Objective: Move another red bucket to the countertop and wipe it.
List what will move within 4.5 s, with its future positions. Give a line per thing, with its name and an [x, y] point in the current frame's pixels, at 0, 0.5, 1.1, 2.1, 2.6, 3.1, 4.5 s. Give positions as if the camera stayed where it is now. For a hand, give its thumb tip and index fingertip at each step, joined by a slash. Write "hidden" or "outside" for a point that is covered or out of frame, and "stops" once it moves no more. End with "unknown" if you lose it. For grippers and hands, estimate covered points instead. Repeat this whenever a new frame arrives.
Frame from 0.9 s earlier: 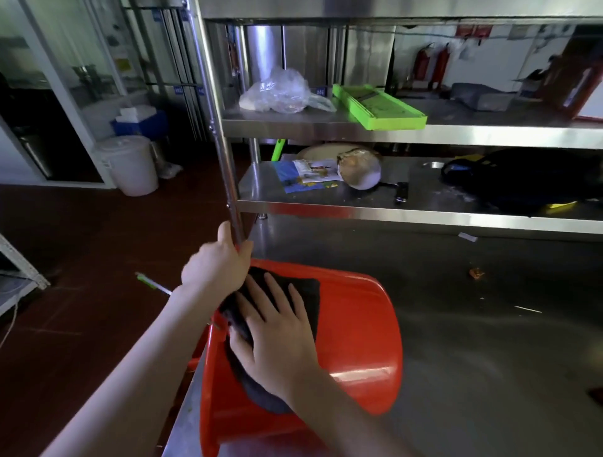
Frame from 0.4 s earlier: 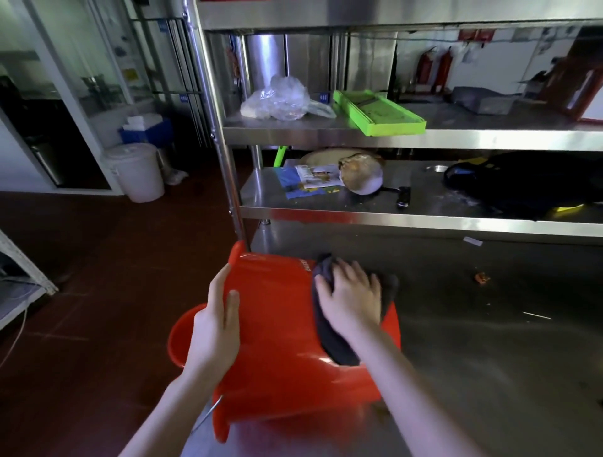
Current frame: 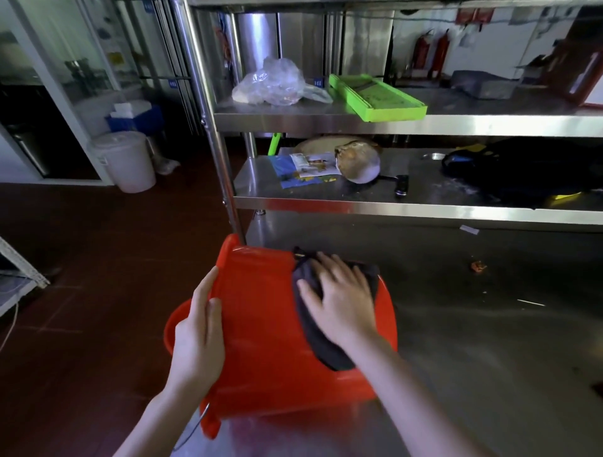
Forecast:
red plastic bucket: [294, 335] [288, 334] [302, 325] [302, 325] [296, 318] [291, 326] [256, 312]
dark wiping cloth: [332, 309] [266, 312] [351, 288] [280, 311] [356, 285] [362, 281] [332, 354]
left hand: [212, 299]/[218, 268] [206, 279]/[212, 255] [229, 313]/[229, 279] [234, 263]/[222, 249] [234, 295]/[223, 264] [220, 322]/[210, 285] [253, 298]/[244, 260]
right hand: [304, 282]/[312, 267] [219, 317]/[223, 280] [319, 256]/[330, 255] [237, 308]/[242, 275] [343, 253]/[353, 251] [333, 249]/[342, 255] [304, 234]/[317, 213]

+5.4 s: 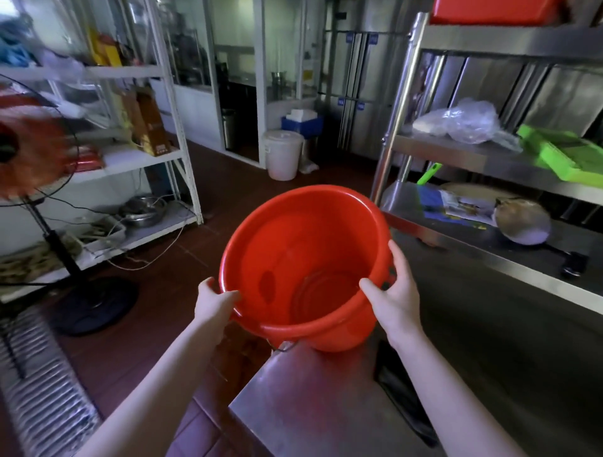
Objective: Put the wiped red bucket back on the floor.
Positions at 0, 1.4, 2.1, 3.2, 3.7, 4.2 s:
red plastic bucket: [306, 269] [209, 337] [222, 362] [255, 383] stops
left hand: [240, 296]/[212, 278] [165, 349]/[163, 346] [186, 372]/[179, 366] [221, 374]/[217, 373] [239, 333]/[236, 331] [264, 309]/[261, 306]
right hand: [361, 278]/[391, 240] [238, 338]/[253, 322] [245, 370]/[257, 355] [265, 404]/[270, 403] [274, 353]/[279, 346] [284, 330]/[289, 328]

